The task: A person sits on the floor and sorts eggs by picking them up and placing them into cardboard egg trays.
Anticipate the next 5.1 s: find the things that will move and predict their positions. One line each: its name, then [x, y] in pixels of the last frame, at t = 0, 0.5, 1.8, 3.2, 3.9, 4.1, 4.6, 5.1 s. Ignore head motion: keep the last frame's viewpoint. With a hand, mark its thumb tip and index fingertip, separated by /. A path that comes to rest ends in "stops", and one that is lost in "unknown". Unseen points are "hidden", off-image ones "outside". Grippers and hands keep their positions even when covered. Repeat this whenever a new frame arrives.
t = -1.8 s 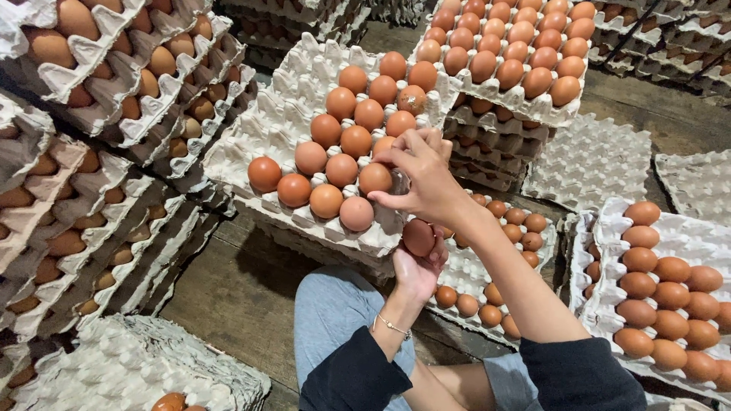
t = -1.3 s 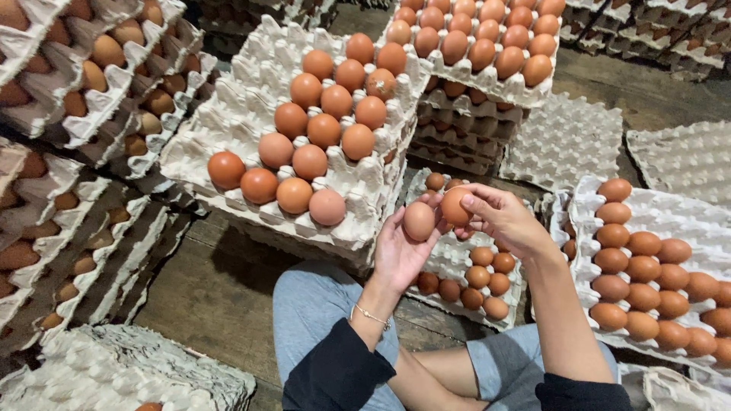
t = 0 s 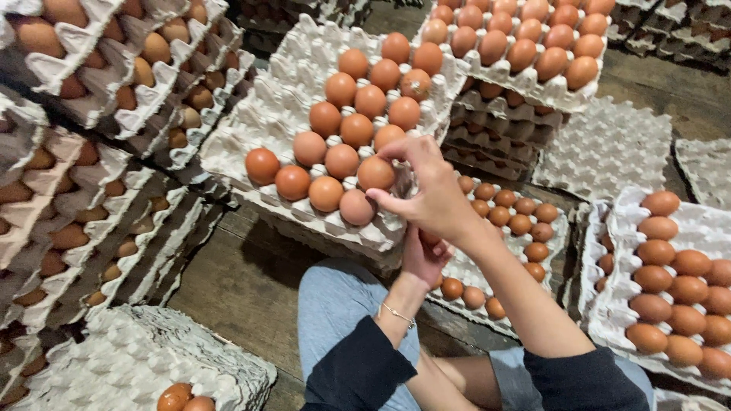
pale brown egg: [429, 237] [440, 231] [444, 223] [438, 236] [479, 262] [542, 291] outside outside
light brown egg: [389, 138] [389, 138] [479, 212] [416, 141] [388, 152] stops
left hand: [418, 213]/[433, 222] [429, 213]/[448, 210] [422, 208]/[442, 193] [426, 215]/[444, 209] [459, 237]/[465, 231] [489, 269]/[492, 267] [476, 276]/[477, 269] [471, 273]/[475, 269]
right hand: [372, 196]/[384, 150] [411, 165]/[399, 132] [488, 216]/[471, 197] [412, 160]/[420, 114] [472, 285]/[472, 236] [525, 306]/[530, 267] outside outside

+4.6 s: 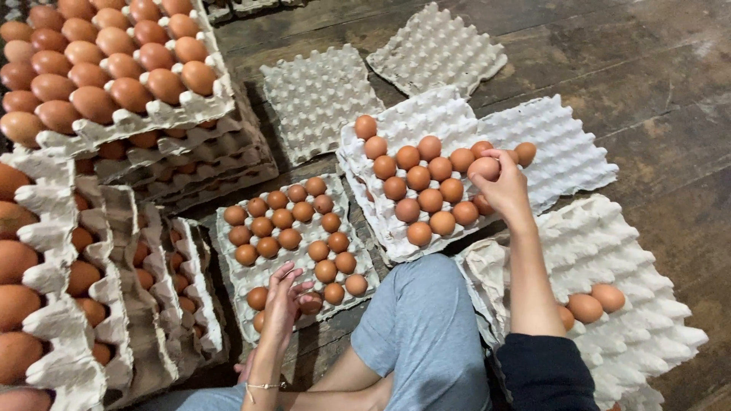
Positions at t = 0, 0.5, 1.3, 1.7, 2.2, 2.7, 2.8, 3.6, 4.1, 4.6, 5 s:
tan egg: [326, 271] [326, 271] [326, 271] [326, 271] [322, 265] [316, 248] [320, 249] [316, 272] [323, 270] [341, 266] [453, 127]
left hand: [290, 275]/[293, 264] [284, 277]/[290, 268] [275, 281]/[271, 275] [271, 285]/[264, 278] [265, 278]/[257, 267] [294, 266]/[302, 254] [296, 262]/[309, 250] [305, 258]/[328, 261] [314, 264]/[326, 254] [322, 264]/[330, 244] [282, 271]/[282, 258]
right hand: [475, 179]/[483, 156] [490, 183]/[485, 158] [362, 210]/[352, 199] [358, 226]/[344, 215] [342, 269]/[324, 255] [330, 261]/[321, 235] [336, 256]/[322, 231] [471, 176]/[473, 158] [463, 182]/[467, 162] [343, 283]/[328, 260] [442, 138]/[449, 116]

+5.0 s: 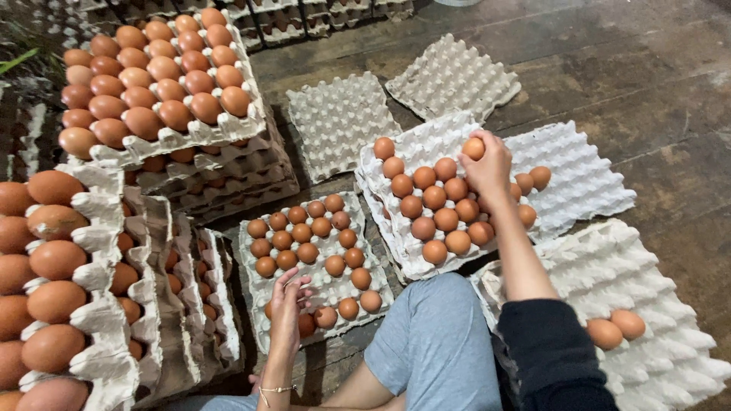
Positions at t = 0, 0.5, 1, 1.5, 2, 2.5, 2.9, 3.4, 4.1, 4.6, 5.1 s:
brown egg: [281, 240] [281, 240] [281, 240] [281, 240] [281, 240] [281, 219] [299, 236] [349, 271] [351, 263] [416, 209] [449, 206]
left hand: [297, 283]/[298, 269] [274, 275]/[270, 268] [254, 288]/[245, 279] [260, 290]/[249, 283] [261, 284]/[251, 277] [261, 285]/[251, 278] [268, 286]/[260, 278] [309, 267]/[320, 257] [332, 245]/[357, 242] [399, 194]/[421, 193] [429, 193]/[453, 190]
right hand: [461, 159]/[469, 138] [473, 162]/[473, 139] [373, 186]/[358, 176] [338, 197]/[339, 174] [324, 199]/[316, 176] [291, 229]/[277, 210] [309, 244]/[292, 223] [344, 245]/[337, 261] [457, 169]/[456, 148] [487, 191]/[492, 167] [484, 213]/[496, 196]

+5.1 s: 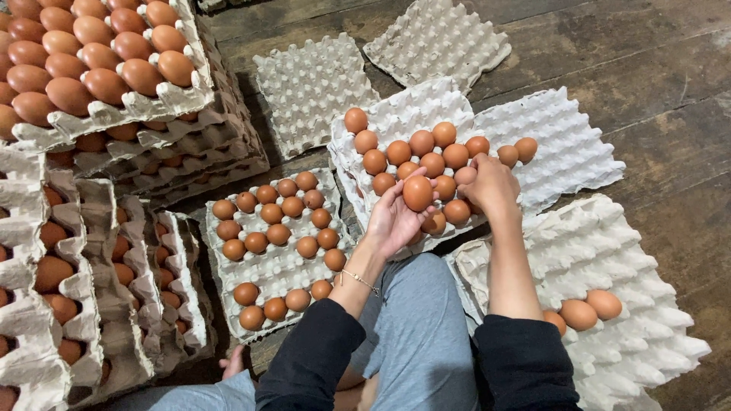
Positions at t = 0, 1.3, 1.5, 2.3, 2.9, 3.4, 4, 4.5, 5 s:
pale brown egg: [466, 177] [387, 132] stops
brown egg: [418, 192] [411, 163] [461, 158] [492, 168] stops
orange-brown egg: [328, 239] [328, 239] [328, 239] [328, 239] [328, 239] [328, 239] [333, 235] [322, 225] [315, 252]
left hand: [398, 178]/[423, 175] [394, 152]/[403, 148] [408, 163]/[421, 159] [360, 192]/[372, 182] [318, 211]/[327, 199] [240, 264]/[238, 257] [242, 275]/[237, 269] [241, 285]/[232, 275] [293, 255]/[307, 246]
right hand: [462, 194]/[474, 176] [415, 183]/[398, 146] [455, 182]/[451, 147] [481, 186]/[475, 165] [468, 179]/[472, 160] [327, 211]/[318, 199] [330, 248]/[334, 227] [326, 227]/[314, 214] [320, 240]/[302, 240]

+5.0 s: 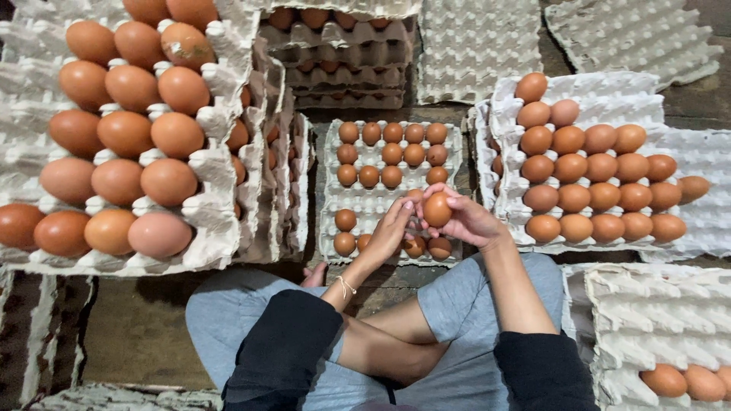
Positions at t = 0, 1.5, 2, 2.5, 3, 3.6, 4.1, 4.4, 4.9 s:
orange-brown egg: [437, 209] [604, 106] [592, 113] [589, 116] [585, 118] [432, 146] [322, 187] [314, 218] [293, 206]
brown egg: [131, 87] [131, 87] [131, 87] [131, 87] [131, 87] [131, 87] [131, 87] [131, 87] [153, 101]
left hand: [407, 204]/[418, 200] [395, 208]/[406, 209] [394, 209]/[406, 209] [393, 210]/[405, 208] [393, 203]/[401, 201] [366, 161]/[380, 141] [299, 168]/[323, 170] [279, 194]/[317, 193] [242, 208]/[270, 175]
right hand: [449, 200]/[425, 192] [586, 123]/[604, 89] [590, 127]/[594, 98] [632, 113]/[618, 93] [571, 126]/[587, 107] [436, 152]/[429, 124] [231, 110]/[204, 82] [192, 102]/[169, 73] [178, 118]/[162, 74]

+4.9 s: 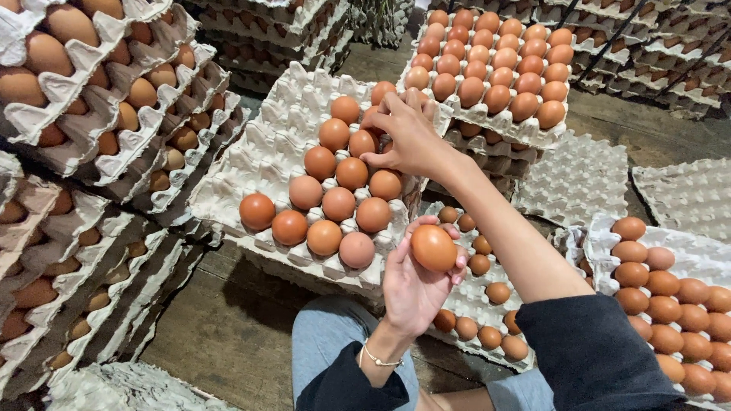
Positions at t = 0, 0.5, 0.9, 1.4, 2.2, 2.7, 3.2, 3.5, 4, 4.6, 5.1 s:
orange-brown egg: [434, 248] [437, 246] [449, 252] [449, 249] [293, 238] [315, 235] [334, 225] [327, 223] [280, 222] [283, 221] [312, 225]
brown egg: [363, 144] [490, 217] [493, 257] [496, 223] [358, 150] stops
pinkish egg: [356, 250] [356, 250] [356, 250] [356, 250] [356, 250] [363, 237] [367, 251] [364, 245] [354, 252] [340, 273] [340, 273]
light orange egg: [324, 237] [324, 237] [324, 237] [324, 237] [324, 237] [324, 237] [324, 237] [324, 237] [324, 237] [335, 224] [350, 232]
left hand: [403, 236]/[431, 219] [420, 231]/[442, 212] [433, 229]/[463, 221] [437, 232]/[459, 221] [259, 225]/[285, 206] [284, 223]/[310, 204] [300, 211]/[334, 193] [264, 209]/[326, 189] [233, 216]/[269, 192] [231, 219]/[273, 193] [281, 220]/[306, 191]
right hand: [362, 158]/[366, 128] [504, 218]/[483, 195] [507, 260]/[487, 240] [500, 230]/[486, 201] [367, 165]/[352, 139] [366, 253]/[361, 214] [378, 251]/[359, 192] [375, 249]/[369, 199] [354, 247]/[346, 207] [335, 244]/[339, 204] [364, 241]/[340, 197]

